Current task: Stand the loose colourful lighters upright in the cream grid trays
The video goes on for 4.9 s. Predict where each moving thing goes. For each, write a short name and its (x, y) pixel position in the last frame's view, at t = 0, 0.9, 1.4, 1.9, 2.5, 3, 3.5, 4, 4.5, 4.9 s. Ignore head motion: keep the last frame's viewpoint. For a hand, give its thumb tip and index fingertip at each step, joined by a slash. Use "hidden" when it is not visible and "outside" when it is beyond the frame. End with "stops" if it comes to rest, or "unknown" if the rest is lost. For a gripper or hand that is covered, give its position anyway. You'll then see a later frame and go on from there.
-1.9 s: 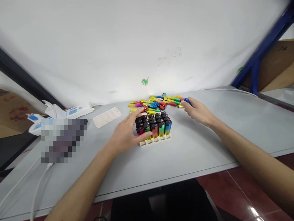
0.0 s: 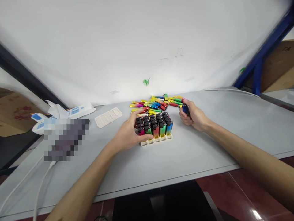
blue and gold lighter: (186, 110) (160, 135) (143, 137) stops
silver and gold lighter: (183, 107) (183, 107) (183, 107) (183, 107) (186, 108) (184, 109) (184, 108) (186, 106) (187, 108) (181, 115)
left hand: (153, 136)/(145, 110) (148, 149)/(146, 123) (149, 150)/(148, 125) (149, 148)/(147, 116) (147, 148)/(145, 115) (147, 148)/(146, 114) (148, 148)/(146, 116) (148, 147)/(146, 115) (148, 147)/(147, 116) (151, 147)/(146, 117)
right hand: (182, 100)/(187, 114) (162, 132)/(163, 126) (145, 140)/(144, 136) (181, 100)/(181, 102) (190, 112)/(192, 110) (179, 102)/(178, 106) (182, 97)/(181, 111) (184, 99)/(188, 109) (185, 98)/(187, 109) (175, 109)/(179, 114)

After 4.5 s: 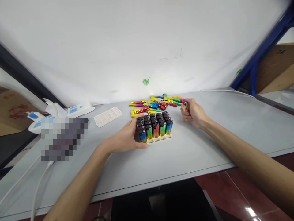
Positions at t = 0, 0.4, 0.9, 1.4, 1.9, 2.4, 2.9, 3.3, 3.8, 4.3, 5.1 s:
silver and gold lighter: (187, 107) (181, 114) (162, 129) (154, 135) (151, 135) stops
green and gold lighter: (175, 99) (175, 99) (175, 99) (175, 99) (175, 99) (175, 99) (177, 102) (178, 103) (180, 103) (181, 104) (186, 101)
left hand: (148, 146)/(147, 115) (151, 146)/(146, 117) (150, 146)/(147, 115) (153, 145)/(146, 111) (156, 144)/(148, 109) (155, 140)/(149, 110) (156, 139)/(150, 111) (156, 139)/(150, 111) (156, 138)/(150, 112) stops
right hand: (184, 98)/(186, 109) (174, 108)/(178, 114) (168, 127)/(169, 122) (153, 137)/(156, 134) (154, 136)/(154, 132) (178, 103)/(173, 95) (177, 108)/(177, 104) (179, 109)/(180, 103) (180, 105)/(179, 105) (181, 107)/(182, 111) (186, 104)/(186, 99)

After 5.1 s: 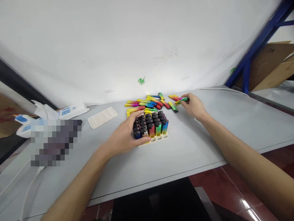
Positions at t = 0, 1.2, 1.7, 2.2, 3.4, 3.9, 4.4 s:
green and gold lighter: (182, 100) (181, 105) (180, 105) (177, 111) (153, 134) stops
green and gold lighter: (173, 107) (173, 107) (173, 107) hidden hidden (181, 101) (177, 103)
right hand: (182, 103)/(182, 98) (177, 98)/(183, 108) (176, 97)/(183, 108) (170, 100)/(174, 110) (171, 103)/(172, 102) (180, 99)/(185, 98) (171, 100)/(171, 103)

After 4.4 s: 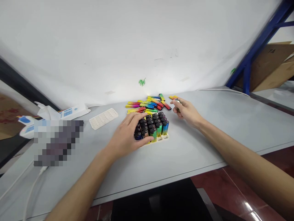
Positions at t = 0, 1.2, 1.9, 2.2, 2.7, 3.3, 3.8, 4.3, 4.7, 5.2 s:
green and gold lighter: (177, 104) (181, 106) (175, 120) (164, 129) (161, 134) stops
red and gold lighter: (174, 99) (174, 99) (174, 99) (174, 99) (174, 99) (174, 99) (176, 99) (179, 103) (180, 108) (183, 104)
left hand: (151, 136)/(148, 115) (151, 136)/(149, 115) (151, 136)/(149, 115) (151, 137)/(149, 115) (152, 137)/(149, 116) (152, 137)/(149, 116) (151, 136)/(147, 115) (140, 126)/(144, 112) stops
right hand: (171, 101)/(171, 105) (179, 96)/(183, 109) (174, 111)/(173, 109) (163, 130)/(164, 123) (160, 137)/(162, 128) (160, 133)/(161, 126) (179, 106)/(178, 101) (181, 105)/(185, 106) (176, 98)/(176, 104) (182, 92)/(182, 104)

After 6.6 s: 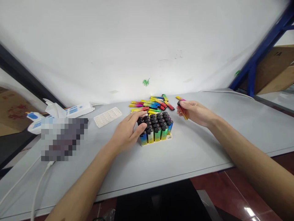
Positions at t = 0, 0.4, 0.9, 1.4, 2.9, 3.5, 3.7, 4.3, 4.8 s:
blue and gold lighter: (144, 139) (144, 139) (144, 139) (144, 139) (104, 145) (93, 151) (95, 148) (98, 117) (99, 116)
silver and gold lighter: (151, 136) (151, 136) (151, 136) (151, 136) (115, 143) (104, 148) (105, 145) (105, 115) (105, 115)
green and gold lighter: (158, 134) (158, 134) (158, 134) (158, 134) (126, 142) (115, 145) (114, 142) (110, 114) (111, 113)
green and gold lighter: (164, 133) (164, 133) (164, 133) (164, 133) (134, 140) (122, 142) (121, 138) (115, 112) (116, 111)
red and gold lighter: (183, 111) (175, 125) (173, 128) (172, 130) (141, 137) (129, 139) (129, 136) (121, 110) (121, 109)
cream grid tray filled with lighters: (156, 131) (156, 131) (156, 131) (156, 131) (126, 138) (113, 141) (112, 138) (109, 114) (110, 114)
empty cream grid tray: (108, 117) (108, 117) (108, 117) (108, 117) (108, 117) (116, 112) (137, 98) (167, 133) (166, 133)
left hand: (146, 122)/(146, 113) (153, 134)/(149, 114) (154, 138)/(149, 113) (154, 138)/(149, 113) (121, 144)/(119, 123) (111, 154)/(96, 125) (111, 149)/(97, 122) (111, 120)/(94, 105) (134, 129)/(134, 123)
right hand: (180, 102)/(182, 111) (176, 121)/(178, 122) (176, 128)/(178, 124) (175, 130)/(179, 124) (133, 112)/(133, 112) (127, 108)/(129, 108) (149, 103)/(153, 104) (176, 124)/(177, 126) (165, 121)/(169, 120)

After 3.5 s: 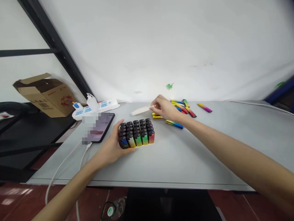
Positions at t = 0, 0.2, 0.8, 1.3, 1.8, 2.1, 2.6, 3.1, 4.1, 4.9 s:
blue and gold lighter: (124, 142) (124, 140) (125, 113) (129, 113) stops
silver and gold lighter: (131, 141) (131, 139) (129, 112) (133, 112) stops
green and gold lighter: (138, 140) (137, 137) (134, 112) (138, 111) stops
green and gold lighter: (145, 139) (144, 136) (138, 110) (142, 110) stops
red and gold lighter: (152, 138) (150, 135) (142, 109) (146, 109) stops
cream grid tray filled with lighters: (137, 136) (136, 134) (133, 112) (138, 112) stops
empty cream grid tray: (142, 110) (164, 101) (188, 138) (185, 138) (183, 134) (184, 131) (192, 133) stops
silver and gold lighter: hidden (176, 120) (176, 120) (180, 122) (191, 118) (206, 113) (202, 119) (203, 115) (205, 115) (181, 127)
left hand: (134, 148)/(124, 120) (135, 143)/(125, 117) (134, 118)/(121, 101) (157, 129)/(158, 124) (178, 142)/(176, 134) (176, 141)/(176, 132) (175, 137)/(173, 128) (174, 138)/(173, 130) (178, 145)/(169, 126) (190, 156)/(178, 136)
right hand: (151, 109)/(152, 108) (175, 107)/(178, 108) (200, 131)/(200, 134) (185, 126)/(189, 125) (194, 114)/(195, 115) (205, 103)/(203, 107) (201, 105)/(193, 115) (203, 104)/(199, 115) (204, 107)/(205, 119) (179, 127)/(185, 127)

